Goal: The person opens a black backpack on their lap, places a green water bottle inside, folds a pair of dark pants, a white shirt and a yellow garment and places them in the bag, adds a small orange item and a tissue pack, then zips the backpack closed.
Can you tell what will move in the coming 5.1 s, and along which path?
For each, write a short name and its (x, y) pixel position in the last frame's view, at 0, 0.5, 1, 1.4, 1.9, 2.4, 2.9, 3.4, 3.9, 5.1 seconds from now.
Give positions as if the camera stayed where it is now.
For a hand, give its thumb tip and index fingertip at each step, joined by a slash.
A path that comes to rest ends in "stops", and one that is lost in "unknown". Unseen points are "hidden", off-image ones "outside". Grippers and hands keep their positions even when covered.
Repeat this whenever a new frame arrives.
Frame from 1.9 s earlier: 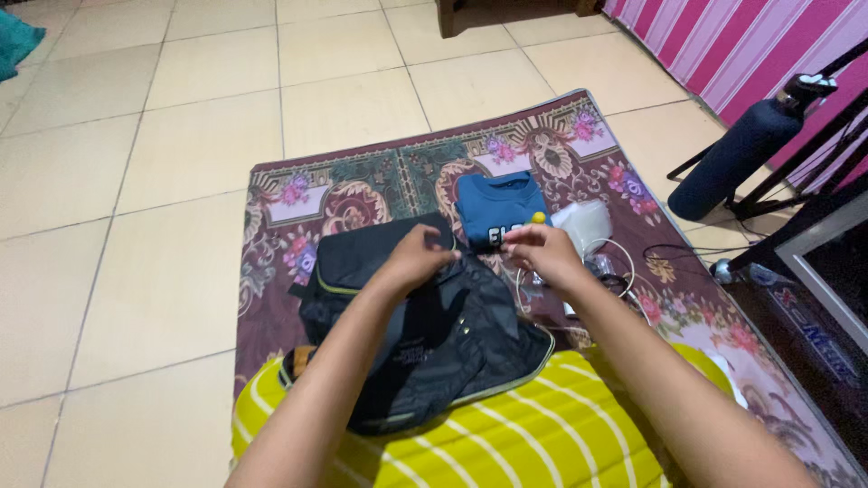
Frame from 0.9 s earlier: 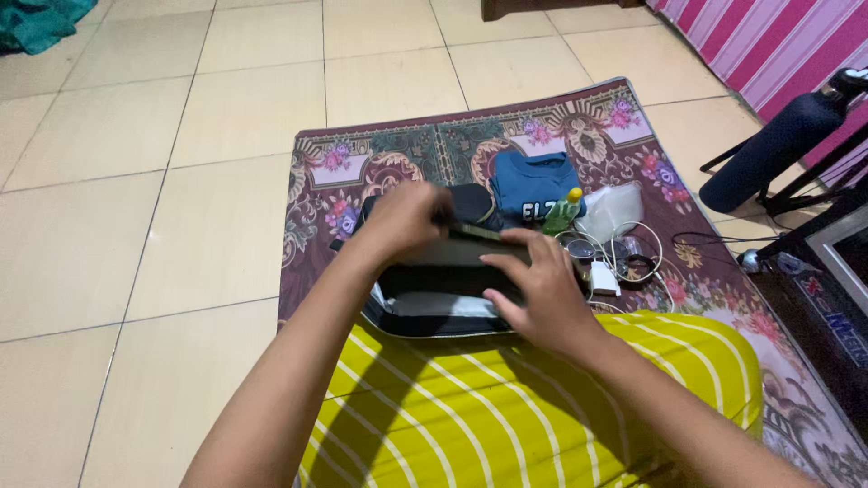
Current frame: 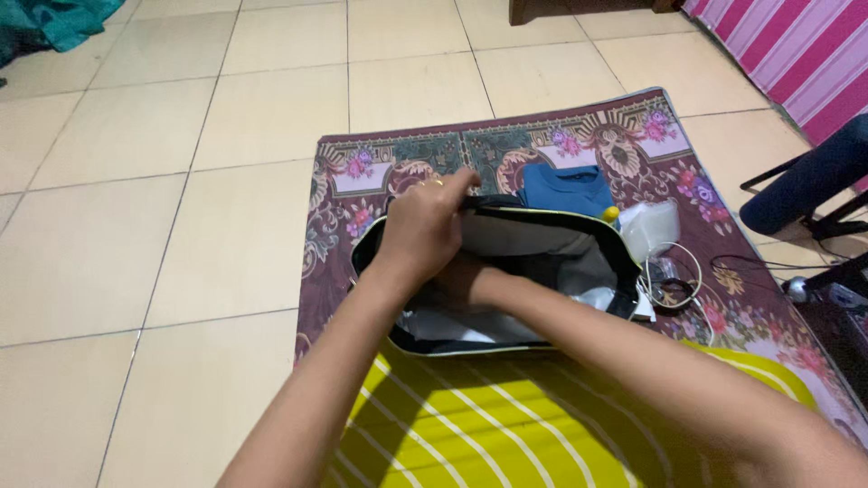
black backpack: (495, 275) (500, 279) (502, 280) (503, 280) (496, 272) (488, 285) (484, 289) (466, 293) stops
green water bottle: hidden hidden hidden hidden (442, 285) (472, 286) (488, 280) (566, 270) (733, 206) (575, 224)
left hand: (449, 204)/(474, 178) (462, 210)/(467, 181) (467, 216)/(471, 191) (471, 216)/(472, 190) (451, 215)/(469, 185) (459, 218)/(464, 190) (469, 232)/(478, 207) (565, 294)/(561, 225) (725, 240)/(729, 158) (566, 241)/(570, 206)
right hand: (425, 302)/(412, 281) (393, 291)/(384, 272) (400, 293)/(390, 271) (404, 294)/(398, 275) (441, 303)/(446, 267) (467, 282)/(477, 242) (487, 271)/(498, 234) (572, 231)/(578, 195) (760, 150)/(769, 100) (578, 210)/(590, 186)

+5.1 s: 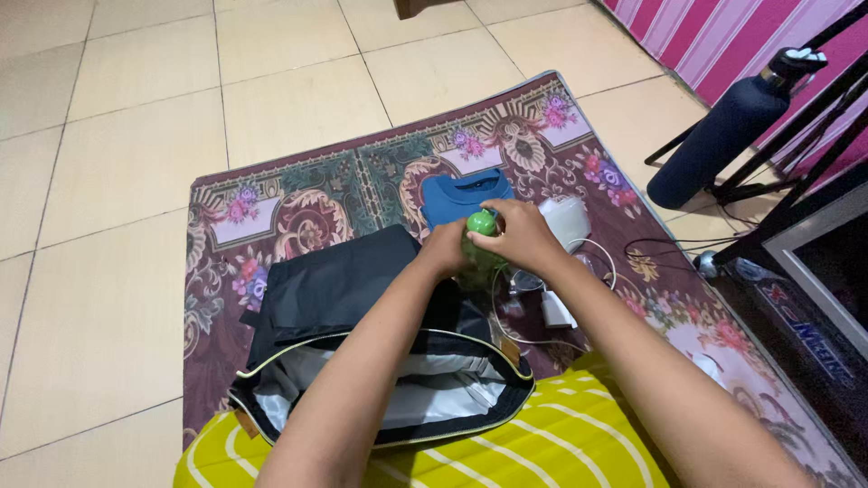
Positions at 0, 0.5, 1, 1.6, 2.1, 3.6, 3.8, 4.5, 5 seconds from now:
black backpack: (373, 336) (373, 336) (378, 338) (372, 353) (358, 366) (301, 392) (301, 395) (302, 441) (302, 441)
green water bottle: (479, 251) (464, 272) stops
dark navy printed T-shirt: hidden hidden hidden hidden hidden (337, 338) (348, 390) (371, 377) (392, 401)
left hand: (478, 265)/(476, 226) (432, 391)/(443, 289) (338, 365)/(356, 351) (271, 325)/(291, 313) (267, 333)/(289, 302) (241, 302)/(257, 278) (257, 332)/(275, 298) (296, 352)/(326, 357) (397, 387)/(380, 342)
right hand: (475, 237)/(485, 207) (488, 259)/(487, 241) (396, 461)/(385, 426) outside/(382, 448) (369, 331)/(354, 303) (369, 342)/(355, 299) (406, 380)/(405, 343) (454, 454)/(425, 433) (392, 395)/(389, 345)

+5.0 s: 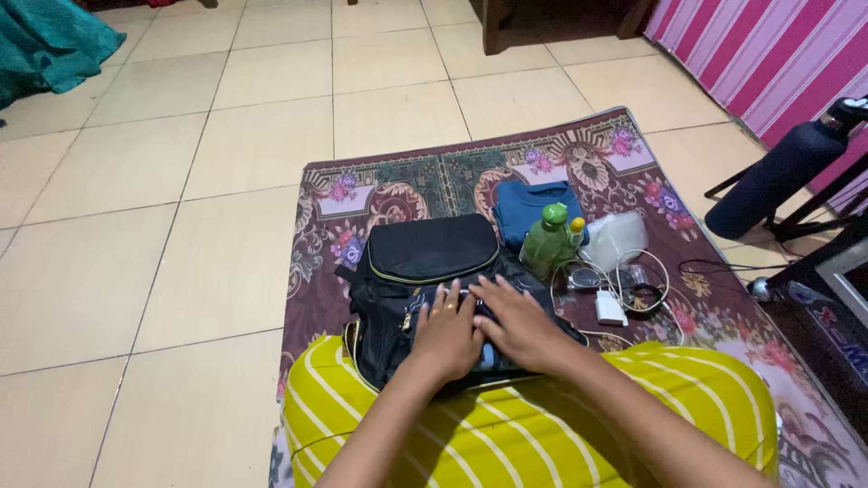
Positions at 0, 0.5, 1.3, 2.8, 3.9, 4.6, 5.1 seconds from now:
dark navy printed T-shirt: (475, 332) (489, 332) (498, 260) (490, 371) (482, 361) (465, 314) (465, 306)
left hand: (480, 322)/(467, 288) (465, 301)/(456, 264) (445, 264)/(450, 211) (423, 279)/(429, 245) (455, 466)/(459, 429) (352, 316)/(367, 325) (321, 316)/(325, 323)
right hand: (478, 324)/(478, 288) (520, 280)/(527, 269) (646, 239)/(665, 223) (436, 309)/(434, 275) (618, 425)/(570, 363) (599, 286)/(594, 293) (617, 279)/(618, 267)

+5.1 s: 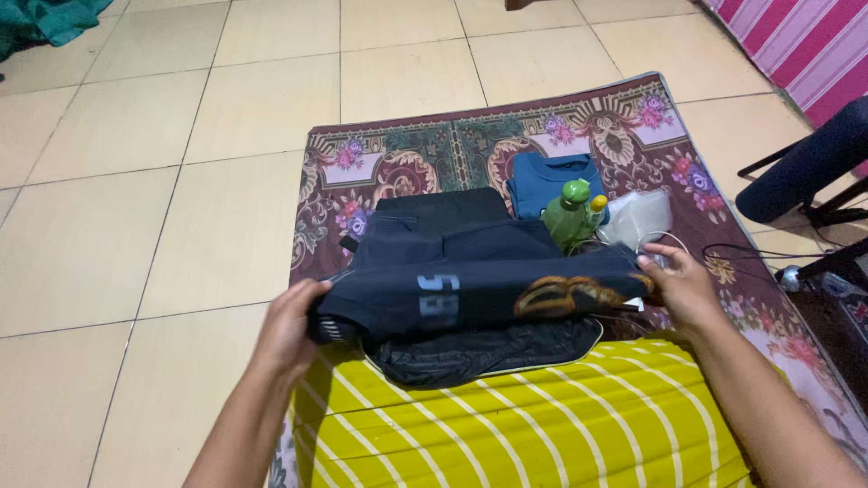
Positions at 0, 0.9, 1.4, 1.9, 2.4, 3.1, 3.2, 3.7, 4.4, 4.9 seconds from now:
dark navy printed T-shirt: (475, 285) (473, 317) (462, 318) (457, 309) (463, 327) (458, 325) (458, 324) (478, 322) (479, 303) (482, 333)
left hand: (323, 287)/(327, 295) (348, 428)/(336, 393) (456, 394)/(461, 344) (381, 393)/(400, 347) (392, 428)/(385, 351) (351, 256)/(349, 255) (363, 247)/(352, 255) (381, 239)/(363, 244) (357, 206)/(346, 192) (341, 361)/(363, 350)
right hand: (640, 262)/(642, 249) (649, 310)/(644, 292) (483, 402)/(469, 342) (605, 326)/(579, 298) (671, 336)/(640, 304) (484, 250)/(485, 226) (478, 250)/(490, 233) (542, 257)/(537, 232) (606, 221)/(602, 209) (644, 296)/(622, 289)

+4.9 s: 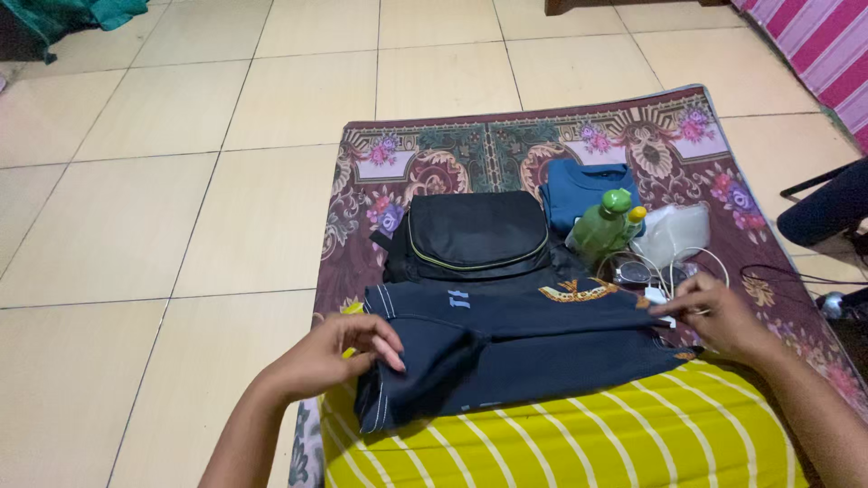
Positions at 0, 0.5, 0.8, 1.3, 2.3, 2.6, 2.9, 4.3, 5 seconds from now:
dark navy printed T-shirt: (513, 346) (502, 354) (500, 356) (504, 348) (473, 359) (467, 357) (467, 364) (489, 365) (472, 368)
left hand: (373, 363)/(396, 354) (383, 292)/(366, 309) (363, 284)/(358, 296) (479, 299)/(466, 271) (520, 281)/(505, 263) (534, 325)/(527, 291) (543, 344)/(508, 306) (452, 275)/(454, 261) (484, 333)/(474, 306)
right hand: (679, 321)/(656, 312) (610, 288)/(611, 305) (607, 291)/(618, 308) (604, 294)/(603, 321) (516, 329)/(504, 319) (540, 303)/(528, 281) (537, 336)/(549, 307) (490, 330)/(483, 275) (487, 333)/(497, 302)

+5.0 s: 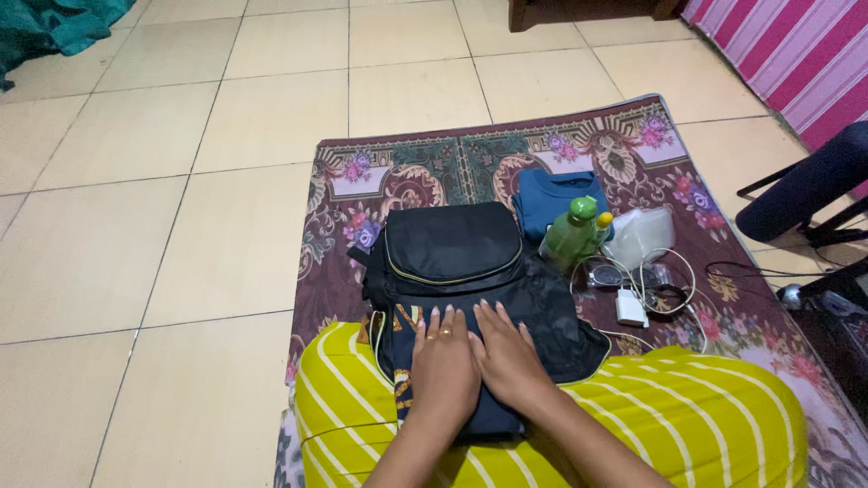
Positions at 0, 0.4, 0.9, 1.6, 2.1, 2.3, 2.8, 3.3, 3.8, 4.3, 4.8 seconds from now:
dark navy printed T-shirt: (458, 373) (465, 378) (463, 369) (463, 376) (468, 382) (465, 382) (464, 332) (489, 362) (528, 351) (566, 280) (621, 124)
left hand: (469, 337)/(457, 311) (463, 348)/(430, 310) (498, 398)/(468, 348) (468, 350)/(454, 317) (453, 337)/(428, 301) (480, 386)/(452, 337) (440, 344)/(468, 311) (444, 346)/(459, 302) (471, 361)/(472, 295) (508, 304)/(511, 236) (568, 137)/(562, 94)
right hand: (472, 337)/(481, 306) (484, 361)/(517, 331) (490, 356)/(512, 327) (458, 322)/(478, 305) (468, 411)/(502, 331) (489, 373)/(515, 355) (497, 369)/(502, 336) (532, 429)/(538, 361) (581, 355)/(562, 308) (614, 297)/(610, 241) (665, 138)/(658, 107)

